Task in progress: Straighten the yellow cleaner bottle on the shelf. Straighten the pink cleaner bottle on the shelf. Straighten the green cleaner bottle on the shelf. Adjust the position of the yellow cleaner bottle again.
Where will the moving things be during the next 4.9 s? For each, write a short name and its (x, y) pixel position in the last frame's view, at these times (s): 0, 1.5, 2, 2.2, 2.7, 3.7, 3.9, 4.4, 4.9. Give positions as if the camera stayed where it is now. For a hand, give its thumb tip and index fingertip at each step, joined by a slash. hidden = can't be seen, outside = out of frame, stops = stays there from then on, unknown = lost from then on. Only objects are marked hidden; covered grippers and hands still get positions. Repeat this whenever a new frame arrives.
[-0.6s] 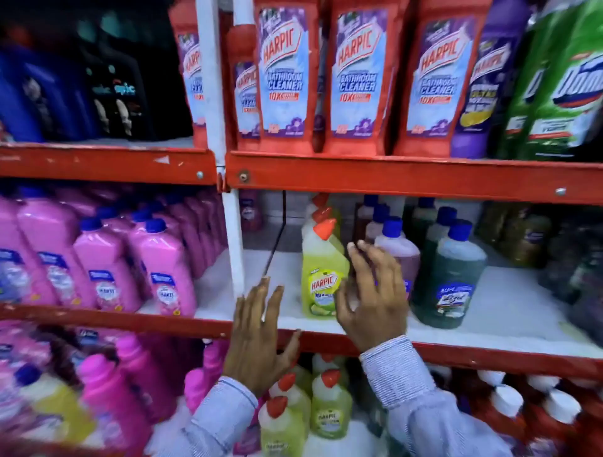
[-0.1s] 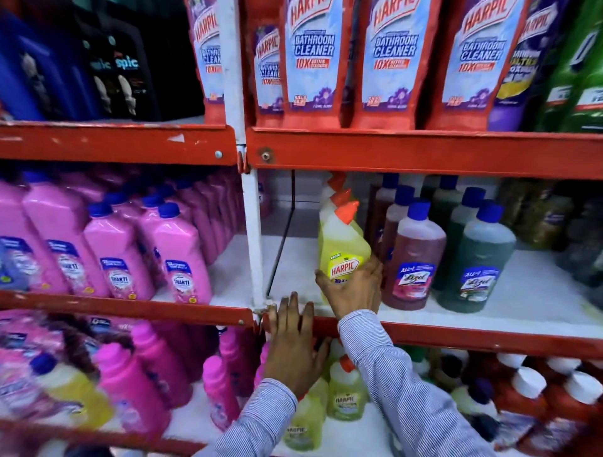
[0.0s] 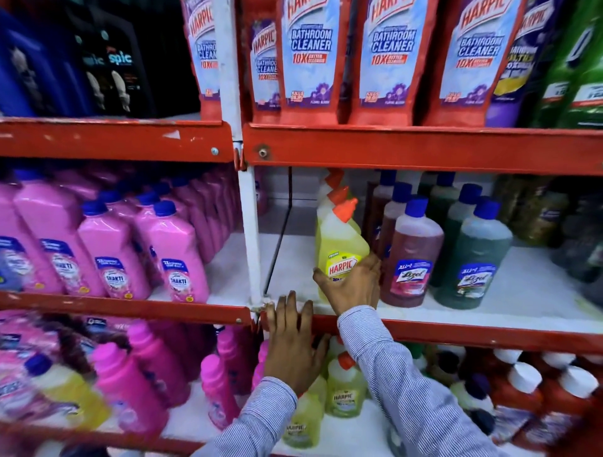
yellow Harpic cleaner bottle: (341, 253) (341, 269) stops
pink Lizol cleaner bottle: (412, 256) (416, 260) (420, 269) stops
green Lizol cleaner bottle: (475, 257) (475, 257) (475, 257) (477, 254) (489, 269) (496, 274) stops
left hand: (326, 344)/(306, 313) (328, 335)/(305, 313) (329, 334)/(306, 315) (329, 335)/(306, 315) (329, 335)/(305, 314) (342, 312)/(327, 289) (341, 312)/(328, 291) (338, 310)/(326, 290) (407, 321)/(392, 302)
right hand: (313, 271)/(361, 262) (385, 296)/(431, 288) (444, 302)/(478, 289) (449, 285)/(504, 275) (452, 296)/(508, 282) (365, 317)/(368, 286) (360, 317)/(363, 280) (359, 319)/(358, 283) (423, 325)/(445, 298)

